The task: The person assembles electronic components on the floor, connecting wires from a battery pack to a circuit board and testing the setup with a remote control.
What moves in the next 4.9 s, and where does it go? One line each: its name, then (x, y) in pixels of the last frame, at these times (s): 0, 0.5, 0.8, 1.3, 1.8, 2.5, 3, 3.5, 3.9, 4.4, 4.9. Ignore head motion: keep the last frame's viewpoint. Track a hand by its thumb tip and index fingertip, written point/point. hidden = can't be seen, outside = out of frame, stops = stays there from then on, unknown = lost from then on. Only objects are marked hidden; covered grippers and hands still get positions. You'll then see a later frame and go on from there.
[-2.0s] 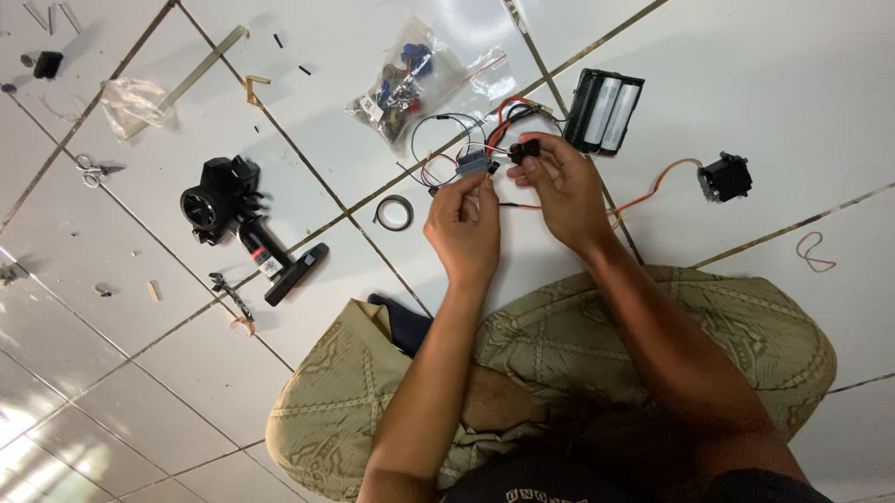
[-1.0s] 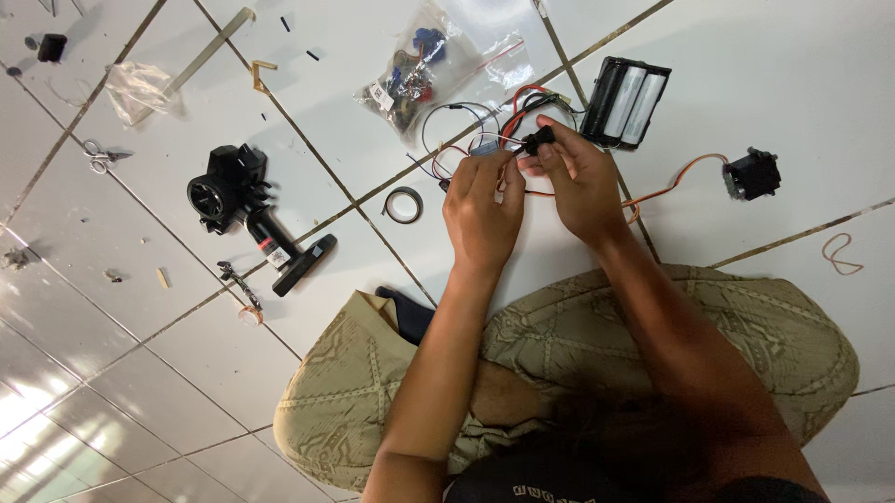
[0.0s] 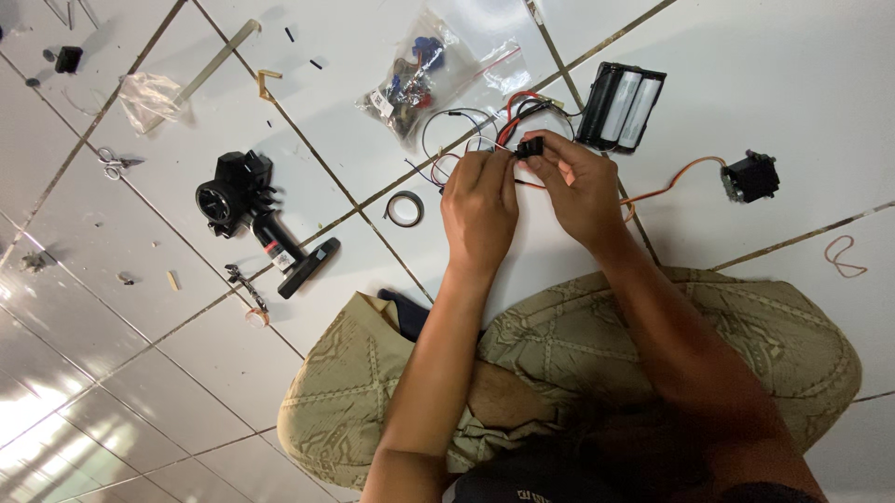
left hand: (510, 162)/(507, 154) (513, 161)/(510, 154) (510, 183)/(490, 153) (421, 348)/(398, 316) (464, 327)/(451, 288) (444, 256)/(431, 226) (453, 212)/(429, 195) (449, 202)/(428, 194) (450, 195)/(433, 188) stops
right hand: (532, 158)/(527, 135) (534, 158)/(529, 132) (539, 157)/(550, 121) (553, 179)/(563, 146) (688, 228)/(711, 197) (612, 157)/(658, 79) (719, 275)/(767, 231) (745, 288)/(777, 262) (743, 286)/(773, 261) stops

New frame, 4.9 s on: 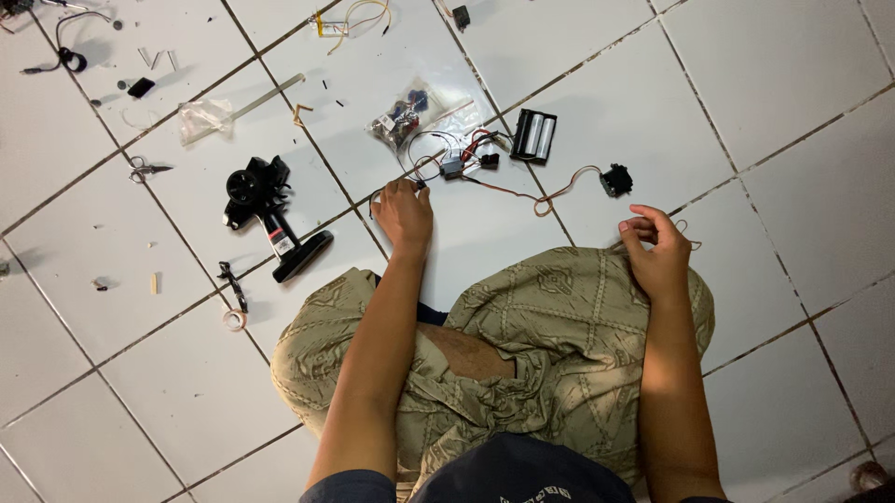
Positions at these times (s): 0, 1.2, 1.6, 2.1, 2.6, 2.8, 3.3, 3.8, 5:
black pistol-grip remote control: (268, 212) (274, 207) (282, 204) (205, 234) (303, 273) (364, 271) (390, 277) (408, 273) (465, 238)
left hand: (426, 192)/(415, 190) (278, 209)/(260, 210) (308, 220)/(288, 232) (256, 261)/(240, 237) (242, 303)/(301, 261) (310, 287)/(362, 258) (352, 293)/(396, 264) (405, 301)/(416, 274) (474, 235)/(480, 235)
right hand: (623, 224)/(634, 207) (683, 300)/(703, 278) (665, 384)/(700, 377) (642, 413)/(678, 400) (627, 416)/(688, 416) (626, 411)/(688, 413) (628, 409)/(687, 411) (631, 405)/(697, 406) (611, 212)/(641, 176)

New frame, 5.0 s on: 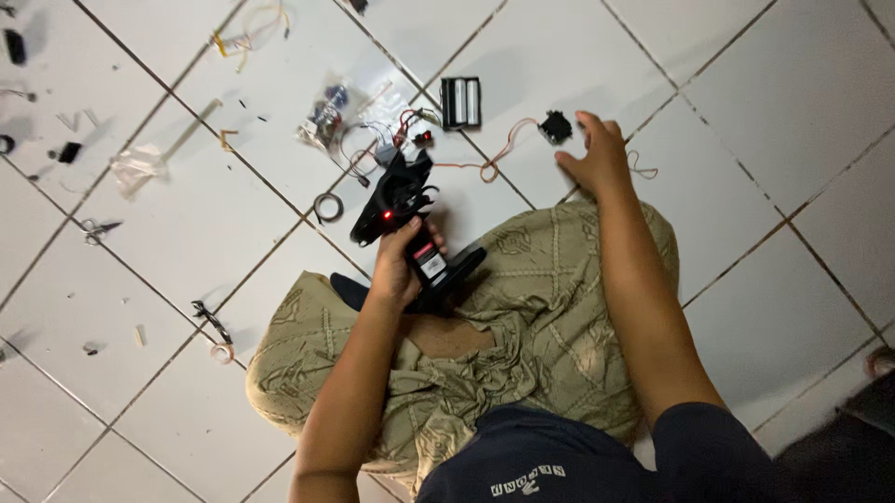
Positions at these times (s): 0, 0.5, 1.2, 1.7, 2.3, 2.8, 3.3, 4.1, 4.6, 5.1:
black pistol-grip remote control: (410, 224) (427, 230) (430, 231) (435, 230) (438, 235) (468, 258) stops
left hand: (413, 218)/(422, 217) (400, 216)/(440, 223) (413, 219)/(444, 227) (432, 225)/(447, 226) (427, 223)/(451, 225) (464, 242)/(480, 263) (478, 251)/(484, 265) stops
right hand: (559, 161)/(581, 116) (550, 145)/(563, 109) stops

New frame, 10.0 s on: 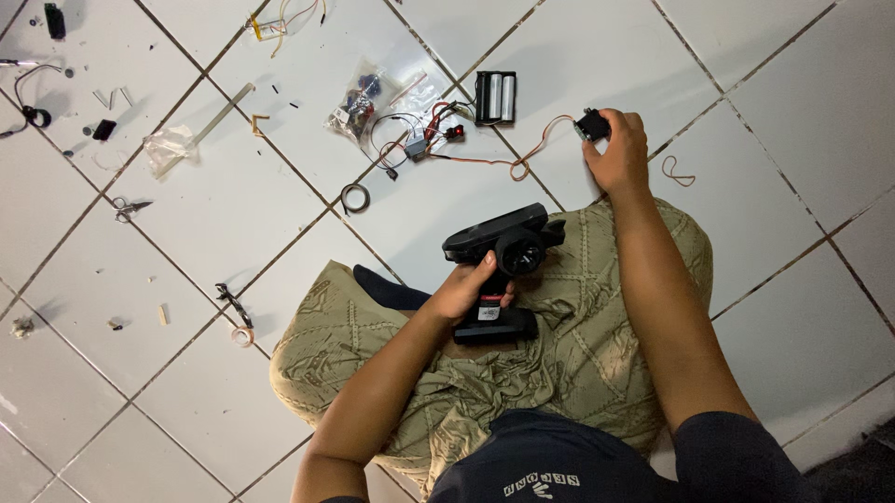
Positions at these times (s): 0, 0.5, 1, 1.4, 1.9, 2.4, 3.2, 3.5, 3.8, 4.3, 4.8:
black pistol-grip remote control: (499, 265) (500, 263) (500, 262) (503, 264) (499, 265) (499, 269) (498, 256) (498, 257) (505, 257) (528, 295) (531, 299)
left hand: (492, 251)/(509, 283) (497, 255)/(513, 278) (499, 257)/(514, 278) (507, 266)/(514, 276) (491, 251)/(510, 281) (492, 252)/(510, 290) (508, 272)/(511, 271) (513, 267)/(510, 260) (520, 270)/(515, 275) (540, 326)/(534, 291) (541, 332)/(530, 300)
right hand: (585, 143)/(602, 112) (586, 144)/(603, 113) (586, 144)/(602, 113) (586, 145)/(602, 114) (585, 145)/(602, 113) (585, 145)/(602, 114) (597, 159)/(619, 122) (660, 226)/(693, 209) (651, 317)/(686, 319) (537, 300)/(572, 271) (543, 308)/(576, 282)

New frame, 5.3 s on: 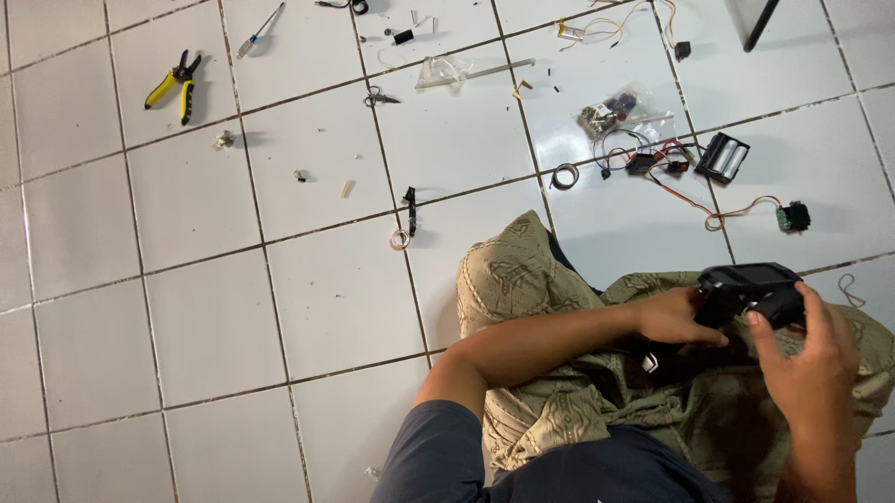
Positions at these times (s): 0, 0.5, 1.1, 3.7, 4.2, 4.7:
black pistol-grip remote control: (727, 310) (726, 313) (724, 316) (452, 149) (540, 174) (702, 379)
black servo with green label: hidden hidden hidden hidden (668, 42) outside
left hand: (724, 345)/(699, 316) (722, 348)/(705, 320) (717, 347)/(712, 314) (467, 141)/(468, 152) (554, 180)/(554, 174) (724, 402)/(698, 405)

